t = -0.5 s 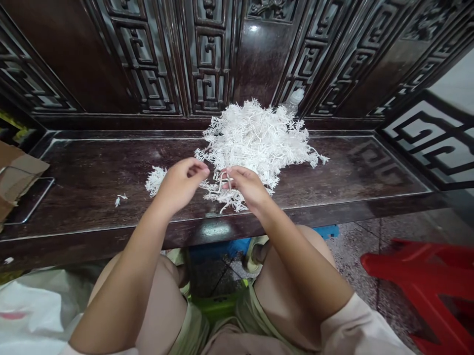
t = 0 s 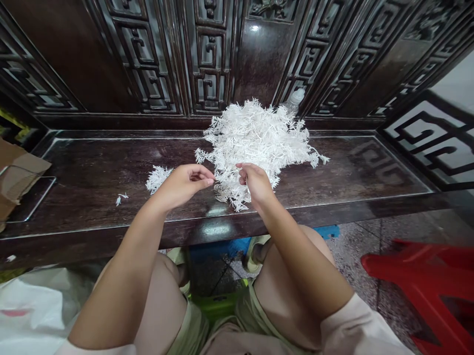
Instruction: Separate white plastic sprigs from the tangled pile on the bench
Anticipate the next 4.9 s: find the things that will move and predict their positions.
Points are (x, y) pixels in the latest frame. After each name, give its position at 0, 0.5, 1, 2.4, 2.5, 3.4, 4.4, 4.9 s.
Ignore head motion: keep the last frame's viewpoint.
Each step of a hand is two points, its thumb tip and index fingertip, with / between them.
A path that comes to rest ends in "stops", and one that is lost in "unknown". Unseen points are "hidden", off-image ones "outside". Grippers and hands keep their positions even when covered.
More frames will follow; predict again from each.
left hand: (217, 181)/(216, 180) (228, 192)/(225, 188) (217, 176)/(211, 178) (219, 178)/(218, 181) (220, 177)/(219, 180) (223, 173)/(220, 179) (223, 176)/(221, 184) (226, 180)/(226, 184)
right hand: (242, 165)/(237, 166) (235, 163)/(233, 168) (224, 175)/(228, 167) (217, 184)/(222, 181) (218, 183)/(224, 180) (217, 179)/(222, 187) (223, 180)/(229, 189) (225, 183)/(232, 191)

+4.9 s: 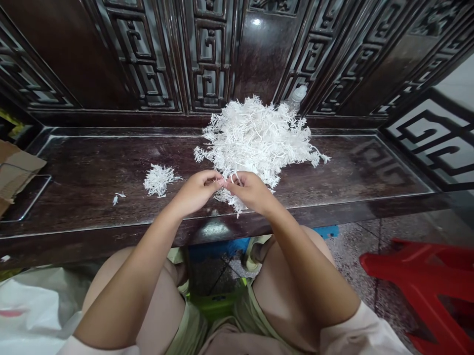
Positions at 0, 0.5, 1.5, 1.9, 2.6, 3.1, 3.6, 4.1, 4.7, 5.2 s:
left hand: (225, 180)/(226, 184) (227, 185)/(221, 192) (216, 169)/(215, 175) (212, 163)/(212, 172) (201, 171)/(201, 178) (189, 167)/(186, 174) (163, 172)/(163, 175) (226, 184)/(223, 185) (219, 184)/(223, 178) (220, 182)/(221, 175)
right hand: (224, 184)/(231, 191) (225, 185)/(227, 192) (231, 177)/(232, 179) (230, 172)/(235, 177) (220, 179)/(226, 188) (225, 172)/(227, 182) (222, 176)/(225, 184) (224, 182)/(224, 187) (224, 179)/(222, 182) (220, 186)/(222, 184)

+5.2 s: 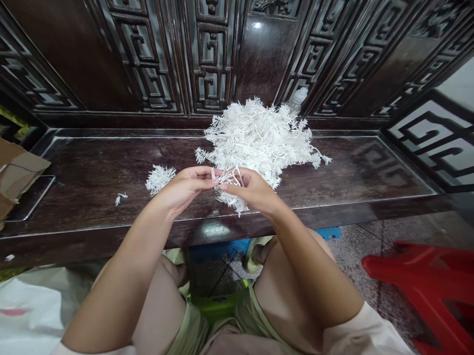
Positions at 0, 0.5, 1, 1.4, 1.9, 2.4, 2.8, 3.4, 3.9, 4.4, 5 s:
white plastic branch with sprigs: (229, 182) (230, 183) (228, 186) (231, 187) (232, 187) (234, 188) (243, 191) (228, 188) (235, 187) (231, 190) (226, 189)
left hand: (222, 182)/(223, 176) (216, 170)/(214, 167) (215, 174)/(219, 169) (227, 187)/(223, 192) (228, 175)/(226, 182) (221, 179)/(223, 177) (204, 171)/(201, 169) (210, 181)/(214, 178) (231, 182)/(226, 194) (226, 178)/(222, 190) (216, 173)/(214, 184)
right hand: (222, 187)/(224, 184) (224, 182)/(225, 184) (223, 184)/(225, 189) (223, 190)/(236, 195) (225, 182)/(233, 187) (223, 183)/(228, 184) (235, 188)/(238, 189) (217, 191)/(221, 192) (225, 195)/(227, 185) (223, 190)/(229, 194) (219, 184)/(221, 190)

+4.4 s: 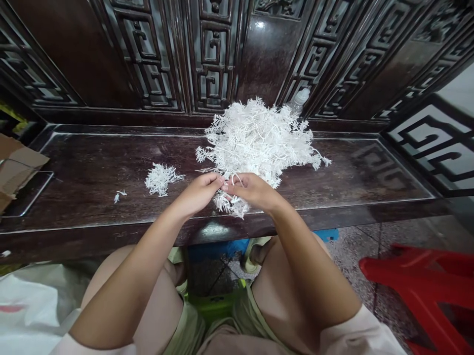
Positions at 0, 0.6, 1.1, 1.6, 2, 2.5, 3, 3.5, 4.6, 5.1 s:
white plastic branch with sprigs: (231, 190) (226, 189) (250, 184) (244, 179) (235, 182) (234, 181) (230, 183) (231, 181) (232, 185) (236, 187)
left hand: (226, 178)/(222, 189) (217, 172)/(215, 184) (154, 156)/(153, 161) (165, 168)/(160, 173) (228, 181)/(229, 183) (225, 178)/(224, 179) (218, 179)/(222, 178) (224, 179)/(226, 177) (220, 181)/(221, 183) (226, 174)/(223, 177)
right hand: (224, 190)/(229, 193) (219, 184)/(221, 189) (244, 168)/(249, 178) (237, 167)/(241, 174) (232, 168)/(233, 172) (226, 176)/(227, 176) (224, 177)/(227, 185) (227, 177)/(228, 183) (224, 182)/(227, 189) (228, 181)/(231, 186)

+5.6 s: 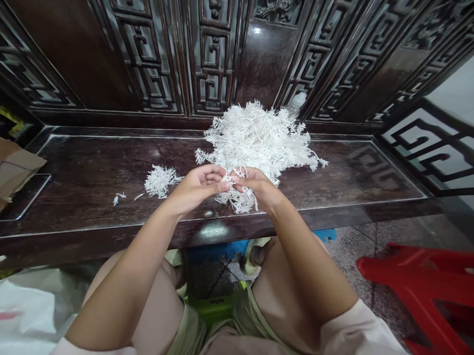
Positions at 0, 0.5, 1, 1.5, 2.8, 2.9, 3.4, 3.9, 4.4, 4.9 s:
white plastic branch with sprigs: (238, 187) (232, 186) (242, 191) (254, 202) (235, 182) (235, 181) (233, 185) (233, 185) (239, 182) (233, 181)
left hand: (232, 184)/(227, 178) (224, 184)/(219, 191) (228, 184)/(229, 193) (176, 149)/(173, 161) (233, 184)/(227, 178) (230, 181)/(222, 165) (228, 180)/(225, 187) (236, 182)/(226, 190) (180, 170)/(176, 176) (199, 172)/(196, 179)
right hand: (231, 178)/(232, 182) (227, 184)/(226, 187) (231, 183)/(235, 188) (243, 180)/(246, 190) (229, 172)/(228, 174) (228, 172)/(229, 175) (228, 176)/(228, 180) (231, 174)/(230, 177) (235, 167)/(235, 173) (228, 169)/(228, 173)

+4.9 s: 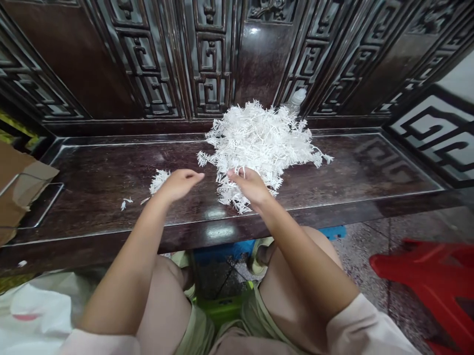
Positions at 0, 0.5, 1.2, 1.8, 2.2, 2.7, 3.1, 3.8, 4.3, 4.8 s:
white plastic branch with sprigs: (235, 181) (234, 181) (232, 186) (234, 183) (235, 179) (259, 168) (237, 183) (236, 184) (233, 187) (243, 191)
left hand: (201, 175)/(199, 181) (230, 182)/(227, 182) (226, 184)/(222, 188) (223, 180)/(222, 188) (222, 178)/(222, 184) (195, 165)/(196, 171) (220, 183)/(222, 185) (230, 181)/(226, 185) (228, 182)/(223, 188) (223, 176)/(218, 184)
right hand: (228, 170)/(229, 174) (228, 170)/(227, 173) (224, 183)/(229, 186) (228, 174)/(232, 180) (229, 171)/(232, 176) (255, 157)/(255, 161) (230, 174)/(232, 175) (230, 174)/(233, 180) (226, 181)/(229, 188) (236, 176)/(239, 183)

